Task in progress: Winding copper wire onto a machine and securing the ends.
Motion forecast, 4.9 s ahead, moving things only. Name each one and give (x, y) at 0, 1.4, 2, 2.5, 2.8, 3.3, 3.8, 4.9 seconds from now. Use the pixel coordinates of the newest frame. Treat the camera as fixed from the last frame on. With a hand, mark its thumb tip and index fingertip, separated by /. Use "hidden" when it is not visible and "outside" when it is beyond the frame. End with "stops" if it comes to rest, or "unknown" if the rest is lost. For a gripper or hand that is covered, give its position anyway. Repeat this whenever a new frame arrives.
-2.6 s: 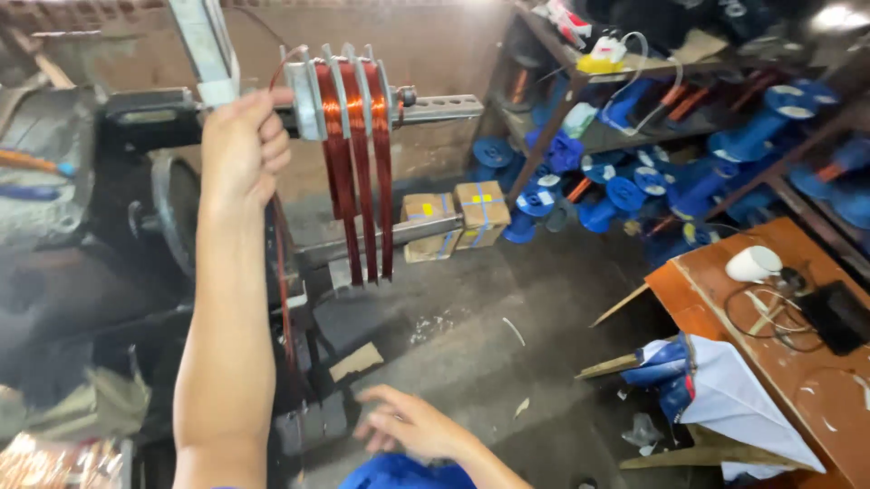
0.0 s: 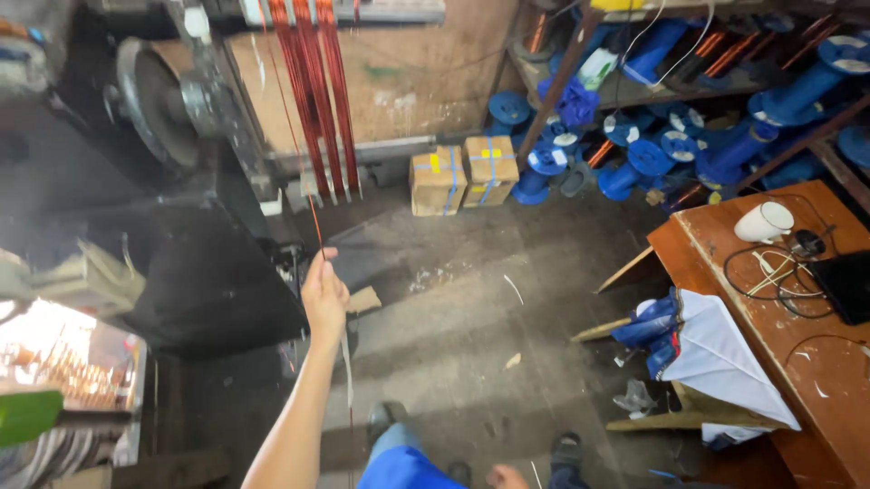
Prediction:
copper wire strand: (319, 238) (314, 329) (317, 320) (301, 328) (306, 335) (319, 339) (336, 340) (314, 219)
white insulating sleeve: (347, 367) hidden hidden hidden hidden hidden (327, 400) (324, 356)
left hand: (326, 264)/(336, 251) (327, 344)/(325, 345) (327, 332)/(323, 338) (309, 341)/(307, 345) (314, 348)/(312, 353) (327, 349)/(327, 349) (343, 334)/(355, 338) (331, 286)/(339, 297)

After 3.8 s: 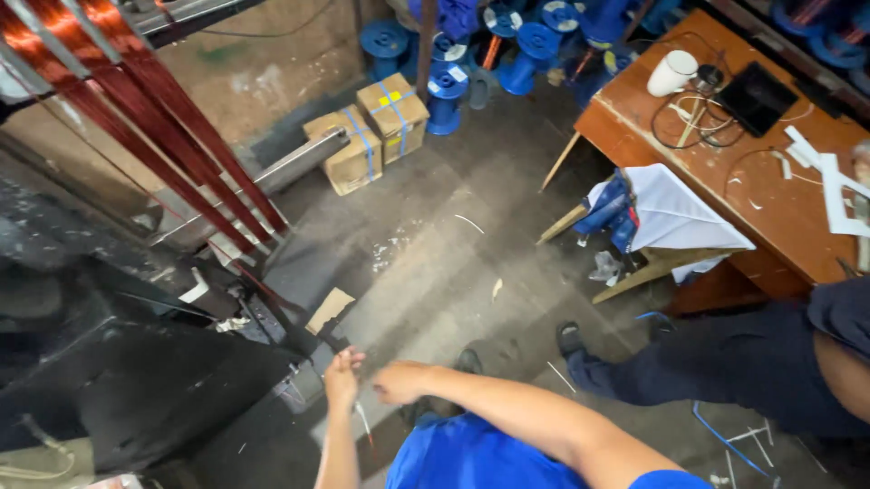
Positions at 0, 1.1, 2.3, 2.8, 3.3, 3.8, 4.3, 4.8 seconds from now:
copper wire strand: (340, 356) (257, 258) (298, 230) (279, 239) (251, 239) (246, 270) (297, 311) (330, 318)
white insulating sleeve: (362, 414) (345, 385) (356, 332) (316, 333) (268, 325) (265, 323) (309, 361) (348, 394)
left hand: (344, 347)/(357, 344) (312, 314)/(326, 321) unknown
right hand: (375, 392)/(382, 392) (248, 262)/(243, 272) (317, 257)/(308, 262) (286, 264)/(284, 270) (256, 276)/(265, 292) (227, 285)/(239, 301) (289, 355)/(286, 360) (324, 341)/(326, 334)

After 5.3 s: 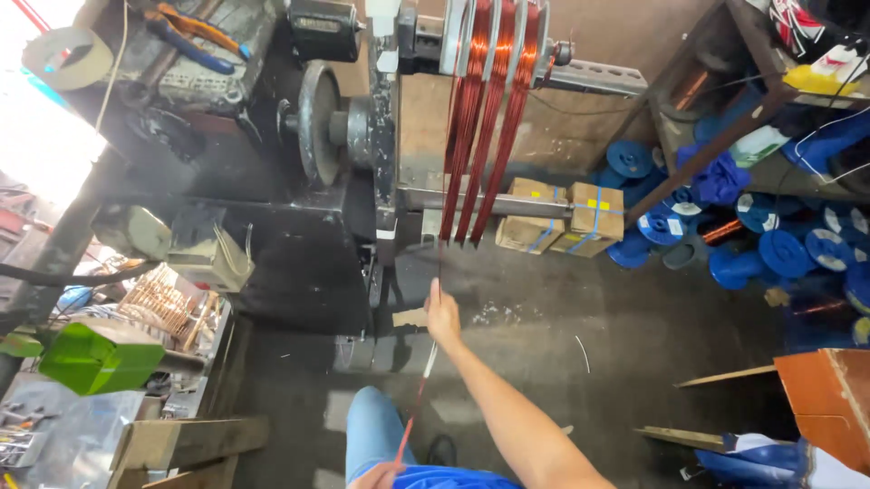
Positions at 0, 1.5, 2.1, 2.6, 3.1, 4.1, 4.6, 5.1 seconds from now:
copper wire strand: (439, 278) (419, 298) (418, 288) (425, 287) (413, 292) (428, 217) (432, 222) (428, 267)
white insulating sleeve: (431, 360) (411, 392) (406, 375) (413, 367) (391, 388) (415, 319) (415, 311) hidden
left hand: (400, 462)/(411, 454) (409, 401)/(416, 413) (406, 387)/(409, 402) (414, 377)/(419, 392) (392, 406)/(396, 420) (417, 336)/(425, 363) (418, 318)/(428, 345) (417, 352)/(425, 381)
right hand: (434, 275)/(425, 307) (405, 318)/(408, 349) (403, 308)/(405, 342) (407, 293)/(414, 329) (386, 309)/(395, 343) (404, 224)/(415, 275) (413, 231)/(419, 273) (409, 278)/(418, 312)

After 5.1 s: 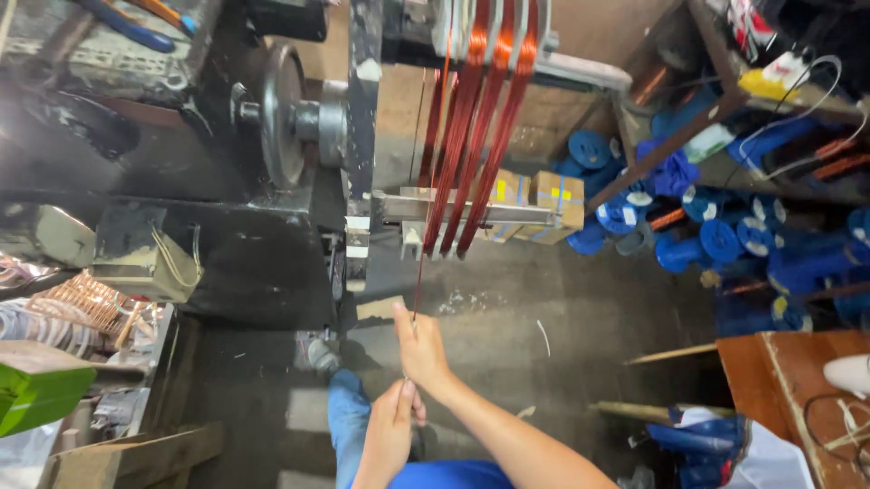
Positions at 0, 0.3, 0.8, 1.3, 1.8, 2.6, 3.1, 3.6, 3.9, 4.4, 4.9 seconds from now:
copper wire strand: (417, 292) (422, 293) (423, 268) (416, 296) (411, 295) (416, 284) (420, 293) (419, 295) (413, 307) (410, 300) (409, 316)
left hand: (409, 384)/(418, 413) (412, 379)/(422, 408) (411, 373)/(420, 401) (411, 397)/(418, 422) (402, 366)/(408, 373) (401, 371)/(411, 388) (406, 362)/(416, 381) (409, 378)/(417, 402) (405, 374)/(414, 394) (404, 391)/(412, 413) (401, 388)/(408, 409)
right hand: (399, 305)/(409, 341) (402, 306)/(412, 342) (403, 294)/(412, 336) (399, 322)/(409, 360) (398, 297)/(404, 332) (396, 306)/(404, 338) (402, 295)/(411, 329) (401, 310)/(411, 347) (398, 310)/(405, 343) (394, 331)/(404, 360) (392, 328)/(399, 353)

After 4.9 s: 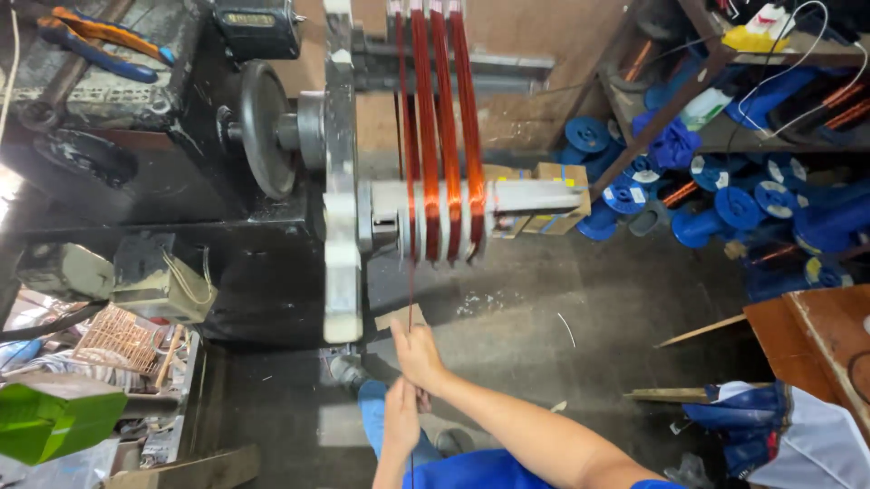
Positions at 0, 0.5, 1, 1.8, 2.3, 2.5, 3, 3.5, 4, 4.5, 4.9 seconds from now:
copper wire strand: (411, 306) (412, 255) (407, 291) (422, 320) (415, 290) (413, 289) (418, 273) (416, 308) (408, 291) (413, 278) (413, 283)
left hand: (410, 377)/(420, 398) (413, 333)/(420, 356) (412, 354)/(422, 371) (419, 404)/(423, 424) (416, 366)/(422, 387) (414, 355)/(421, 376) (415, 357)/(426, 377) (416, 391)/(426, 408) (405, 353)/(415, 374) (413, 353)/(422, 375) (412, 347)/(421, 370)
right hand: (394, 318)/(405, 342) (394, 268)/(409, 304) (393, 299)/(402, 328) (397, 361)/(406, 384) (399, 312)/(412, 342) (397, 299)/(413, 329) (399, 300)/(409, 335) (396, 336)/(407, 367) (391, 298)/(399, 330) (394, 295)/(403, 331) (396, 289)/(404, 324)

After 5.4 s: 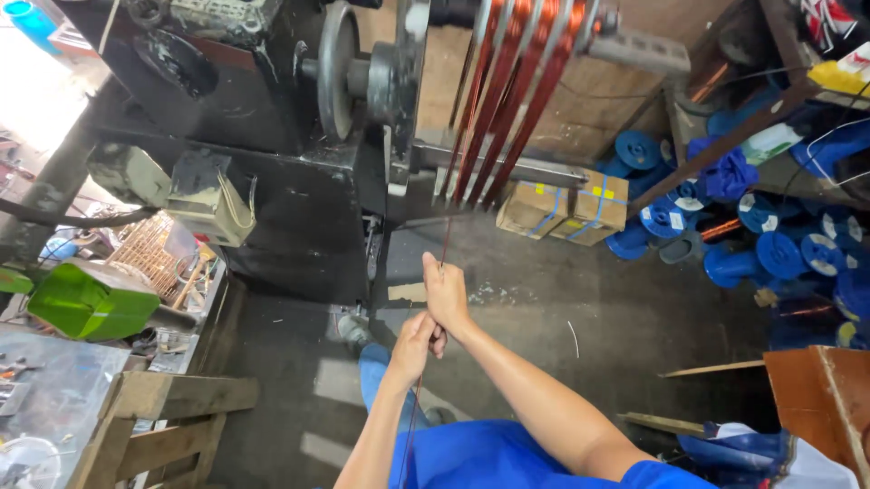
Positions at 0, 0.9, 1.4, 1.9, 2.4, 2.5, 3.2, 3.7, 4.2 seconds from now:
copper wire strand: (446, 244) (441, 264) (444, 246) (447, 237) (443, 275) (444, 273) (437, 251) (448, 249) (443, 256)
left hand: (433, 315)/(439, 335) (433, 331)/(434, 350) (434, 316)/(434, 336) (431, 319)/(432, 341) (432, 346)/(436, 363) (429, 342)/(435, 361) (429, 306)/(433, 329) (431, 328)/(434, 349) (429, 312)/(430, 337)
right hand: (426, 256)/(426, 292) (425, 273)/(431, 305) (427, 255)/(437, 288) (424, 261)/(433, 293) (422, 293)/(427, 320) (418, 291)/(423, 319) (423, 252)/(421, 285) (422, 274)/(426, 307) (423, 258)/(425, 292)

